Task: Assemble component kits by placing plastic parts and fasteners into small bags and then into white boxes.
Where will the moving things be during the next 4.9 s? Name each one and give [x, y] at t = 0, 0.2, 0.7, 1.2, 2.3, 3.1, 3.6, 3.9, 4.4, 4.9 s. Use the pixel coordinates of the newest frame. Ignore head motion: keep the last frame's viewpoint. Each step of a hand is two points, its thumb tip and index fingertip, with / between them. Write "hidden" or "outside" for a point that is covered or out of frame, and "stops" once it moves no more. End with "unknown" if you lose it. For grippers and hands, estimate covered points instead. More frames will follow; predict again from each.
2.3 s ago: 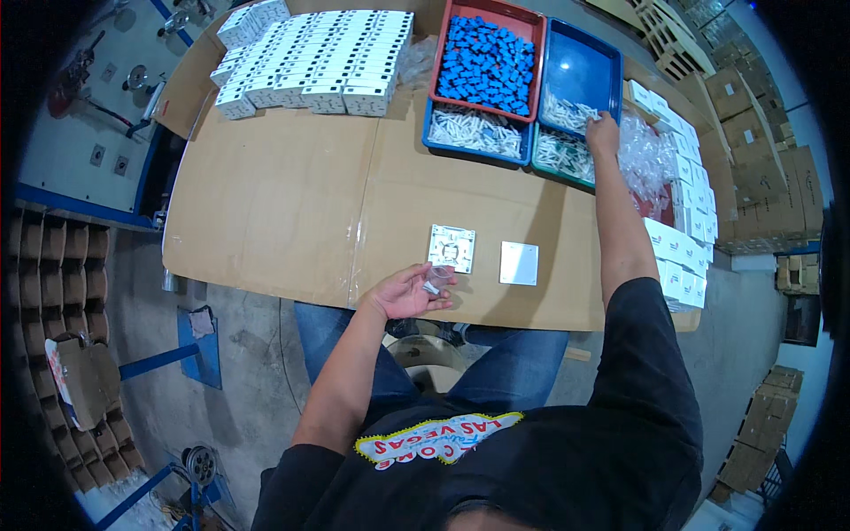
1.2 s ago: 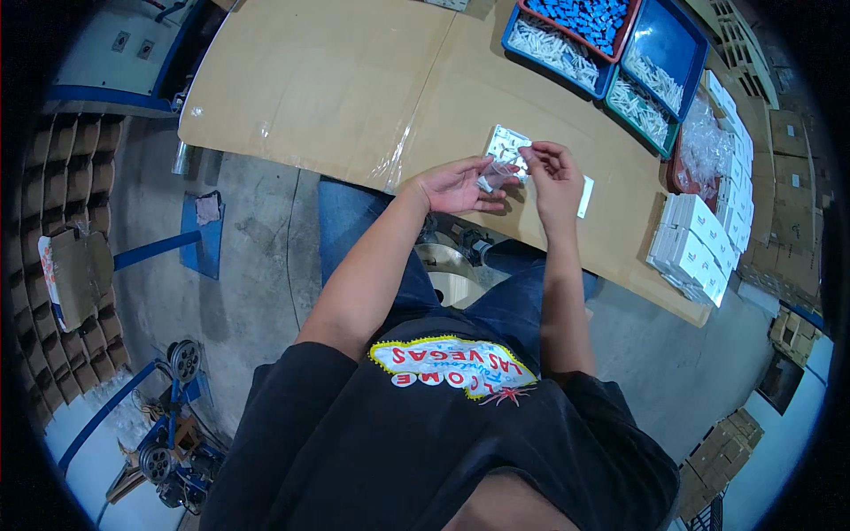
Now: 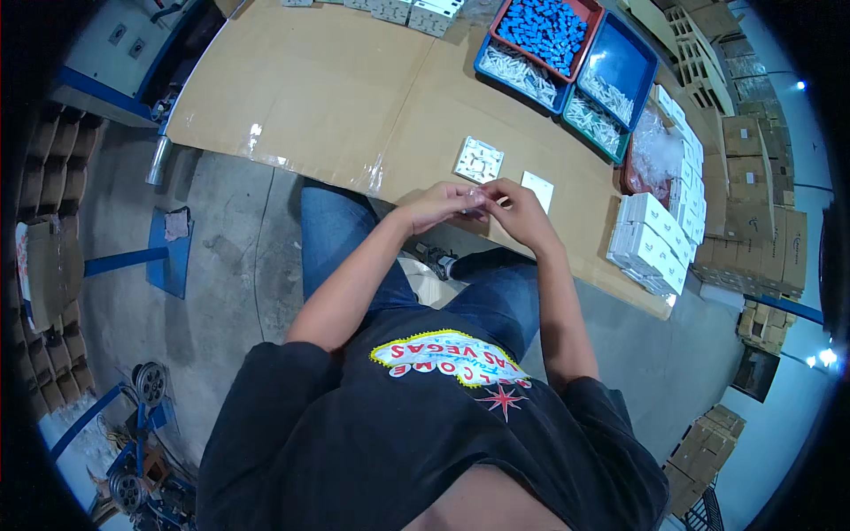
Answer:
small clear plastic bag of fasteners: [474, 203] [475, 207] [487, 195] [486, 201] [477, 200] [489, 200] stops
left hand: [480, 194]/[489, 202] [471, 200]/[476, 202] [479, 189]/[479, 182] [482, 194]/[481, 187] [491, 203]/[494, 178] [494, 208]/[497, 175] [493, 202]/[495, 176] [492, 204]/[494, 180] [489, 201]/[489, 179] [490, 198]/[491, 174]
right hand: [482, 205]/[482, 198] [485, 210]/[489, 207] [499, 202]/[501, 192] [501, 204]/[503, 197] [497, 206]/[496, 201] [507, 208]/[507, 201] [504, 206]/[508, 199] stops

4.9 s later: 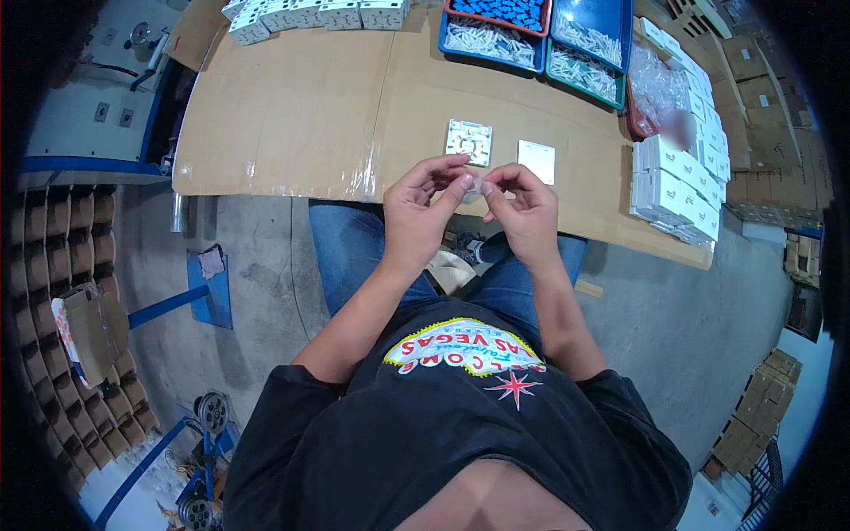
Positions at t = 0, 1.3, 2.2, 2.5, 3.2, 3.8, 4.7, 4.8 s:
small clear plastic bag of fasteners: [474, 186] [474, 183] [465, 201] [465, 157] [459, 150] [463, 154] [458, 159] [456, 160]
left hand: [468, 182]/[465, 157] [476, 188]/[471, 160] [457, 196]/[464, 194] [459, 153]/[460, 148] [457, 152]/[456, 140] [457, 154]/[459, 147] [460, 175]/[440, 123] [460, 178]/[436, 122]
right hand: [484, 186]/[486, 180] [483, 189]/[485, 184] [484, 202]/[479, 196] [478, 164]/[477, 156] [476, 153]/[477, 149] [476, 155]/[475, 149] stops

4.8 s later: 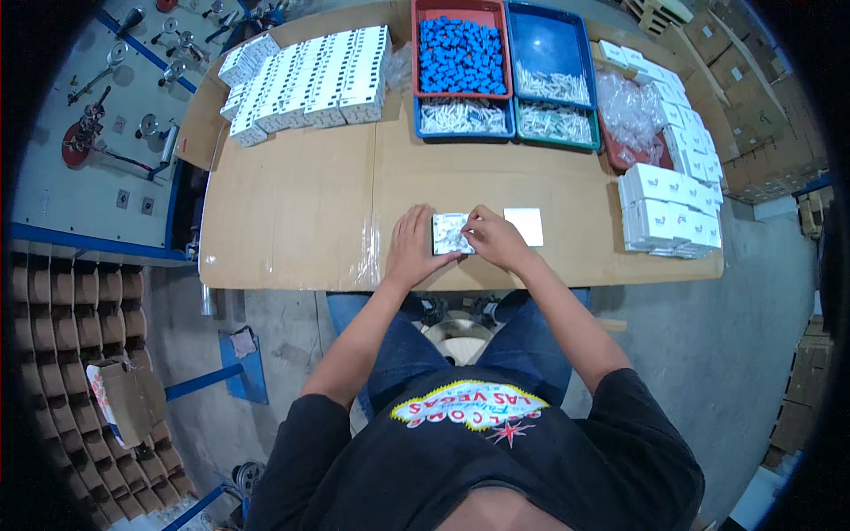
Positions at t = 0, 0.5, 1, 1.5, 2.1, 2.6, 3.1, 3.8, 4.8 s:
small blue plastic connector: hidden hidden hidden [463, 100] [486, 215] [450, 219] stops
right hand: [470, 234]/[469, 230] [483, 65]/[484, 61] [474, 28]/[477, 16] [474, 99]/[467, 96] [498, 216]/[485, 212] [453, 229]/[454, 216] [451, 229]/[450, 216] stops

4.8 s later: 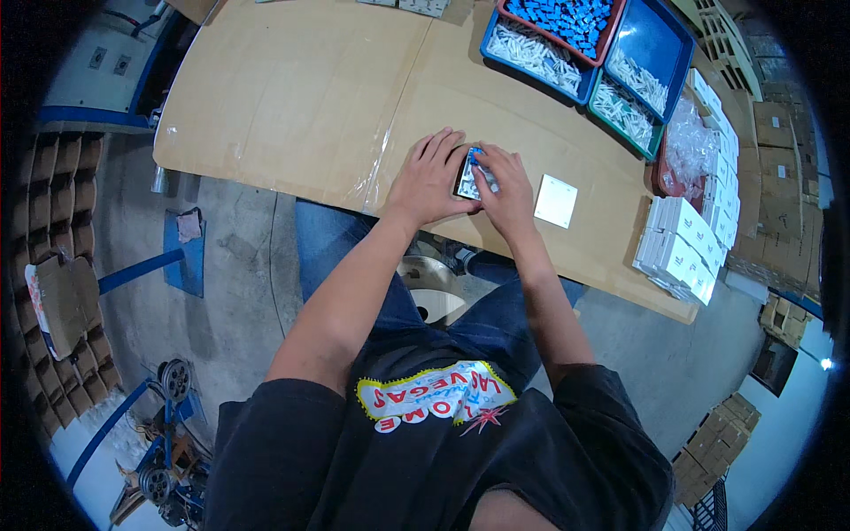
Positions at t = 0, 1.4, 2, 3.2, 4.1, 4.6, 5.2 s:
small clear plastic bag of fasteners: [478, 184] [478, 184] [478, 184] [482, 226] [490, 246] hidden hidden
white square plastic box base: [473, 177] [487, 174] [485, 174] [492, 235] [497, 247] [500, 262] [493, 262]
white square plastic box lid: [555, 200] [555, 200] [551, 198] [587, 245] [552, 273] [522, 265] [511, 267]
small blue plastic connector: [475, 157] [473, 155] [468, 153] [510, 223] hidden hidden hidden
left hand: [477, 200]/[470, 145] [475, 197]/[468, 142] [477, 198]/[463, 140] [461, 195]/[514, 199] [483, 202]/[519, 212] [497, 215]/[525, 221] [483, 220]/[513, 227]
right hand: [476, 173]/[478, 156] [490, 199]/[493, 196] [546, 206]/[571, 193] [630, 246]/[604, 198] [510, 280]/[549, 231] [482, 288]/[519, 237] [473, 298]/[499, 243]

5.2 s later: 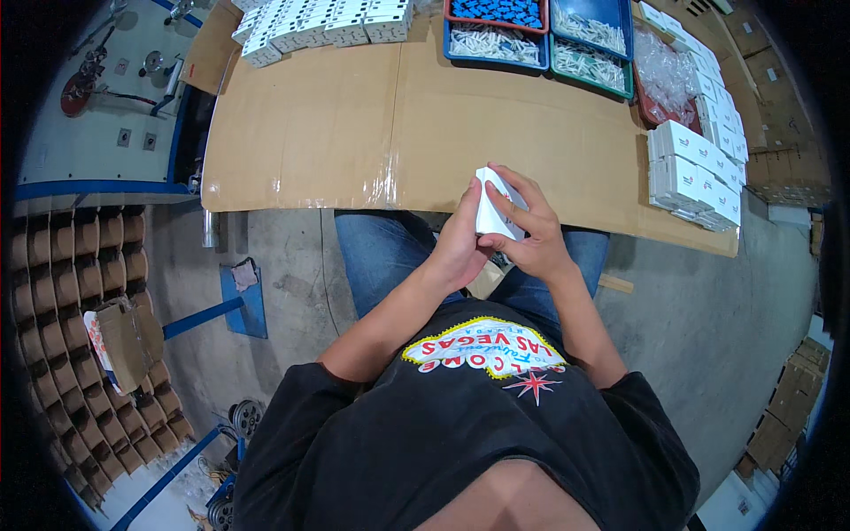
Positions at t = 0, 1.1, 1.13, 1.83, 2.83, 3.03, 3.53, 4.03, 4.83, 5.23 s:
white square plastic box base: [485, 206] [497, 218] [497, 220] [509, 192] outside outside outside outside hidden hidden
white square plastic box lid: [501, 206] [500, 206] [501, 209] [513, 182] outside outside outside outside hidden hidden
left hand: [471, 179]/[504, 182] [491, 231]/[493, 193] [490, 233]/[492, 197] [473, 207]/[494, 191] [405, 150]/[375, 136] [409, 153]/[380, 140] [412, 156]/[384, 144] [410, 153]/[382, 140] [384, 142]/[357, 128] [354, 216]/[346, 208]
right hand: [481, 245]/[484, 188] [504, 236]/[504, 205] [503, 238]/[503, 208] [500, 201]/[508, 184] outside outside outside outside [429, 164]/[427, 158] [606, 222]/[605, 214]

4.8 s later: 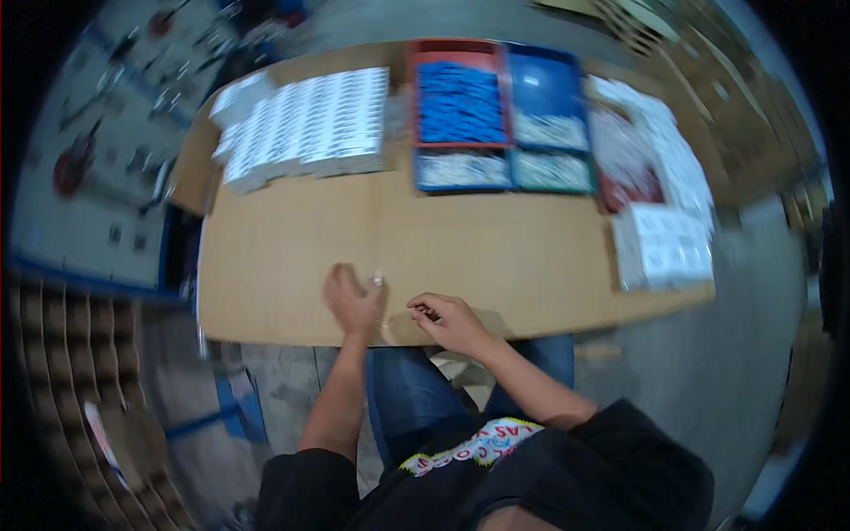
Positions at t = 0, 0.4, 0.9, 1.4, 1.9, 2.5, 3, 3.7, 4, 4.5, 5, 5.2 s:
closed white box with logo: hidden hidden hidden [699, 203] [714, 203] [716, 245] [665, 286] [519, 355] [528, 363] [522, 356] [515, 351] [511, 350]
left hand: [374, 278]/[348, 265] [353, 348]/[345, 340] [384, 375]/[356, 366] [387, 378]/[357, 369] [392, 374]/[359, 365] [470, 369]/[461, 350] [499, 377]/[503, 353] [508, 347]/[528, 331] [510, 352]/[534, 338] [510, 344]/[531, 335] [506, 340]/[524, 338] [501, 339]/[518, 336]
right hand: [421, 309]/[419, 301] [584, 330]/[583, 321] [693, 227]/[695, 223] [693, 206]/[704, 206] [710, 208]/[716, 213] [717, 269]/[728, 265] [666, 304]/[685, 285] [526, 377]/[544, 334] [515, 404]/[534, 344] [524, 392]/[529, 331] [523, 381]/[520, 329] [520, 378]/[516, 329]

